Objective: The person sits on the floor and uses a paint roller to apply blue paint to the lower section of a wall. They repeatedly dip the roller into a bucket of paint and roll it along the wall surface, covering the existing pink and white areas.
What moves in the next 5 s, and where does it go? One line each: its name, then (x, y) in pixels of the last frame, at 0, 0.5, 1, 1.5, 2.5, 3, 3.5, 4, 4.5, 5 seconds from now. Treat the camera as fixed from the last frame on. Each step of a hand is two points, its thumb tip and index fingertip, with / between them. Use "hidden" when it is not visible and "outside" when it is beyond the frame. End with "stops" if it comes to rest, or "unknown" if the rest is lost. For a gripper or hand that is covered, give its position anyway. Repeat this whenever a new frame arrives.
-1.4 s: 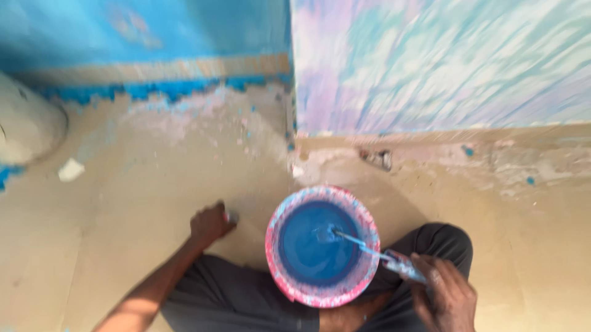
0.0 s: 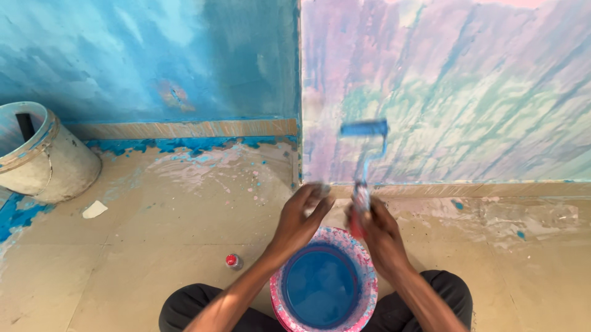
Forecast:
small paint roller with red handle: (364, 173) (341, 84) (330, 119) (335, 80) (333, 139) (330, 111) (329, 142) (333, 167) (346, 108) (349, 104)
left hand: (331, 199)/(326, 184) (334, 113)/(336, 106) (326, 143)/(327, 137) (329, 111)/(330, 107) (331, 163)/(331, 157) (326, 145)/(326, 136) (327, 166)/(326, 160) (333, 183)/(331, 180) (341, 139)/(338, 133) (344, 135)/(343, 128)
right hand: (364, 214)/(356, 201) (333, 128)/(331, 115) (326, 156)/(324, 145) (332, 126)/(330, 114) (331, 174)/(328, 163) (328, 158)/(327, 145) (328, 183)/(326, 167) (331, 199)/(328, 187) (340, 155)/(339, 142) (342, 149)/(341, 137)

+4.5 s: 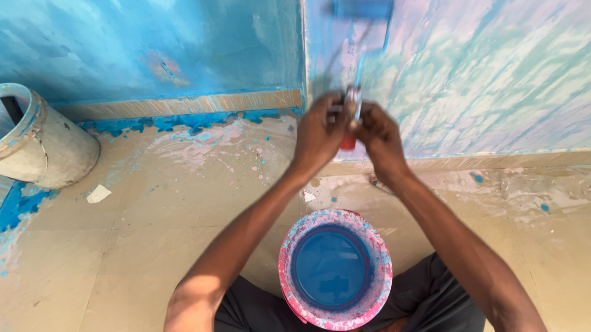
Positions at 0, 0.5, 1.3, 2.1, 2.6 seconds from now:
small paint roller with red handle: (357, 74) (360, 69) (360, 75) (351, 112) (351, 121)
left hand: (351, 111)/(348, 104) (355, 106)/(354, 98) (353, 114)/(350, 107) (347, 144)/(342, 137) (343, 165)/(341, 142)
right hand: (350, 129)/(349, 114) (353, 123)/(352, 108) (353, 128)/(351, 116) (346, 157)/(345, 144) (346, 163)/(345, 150)

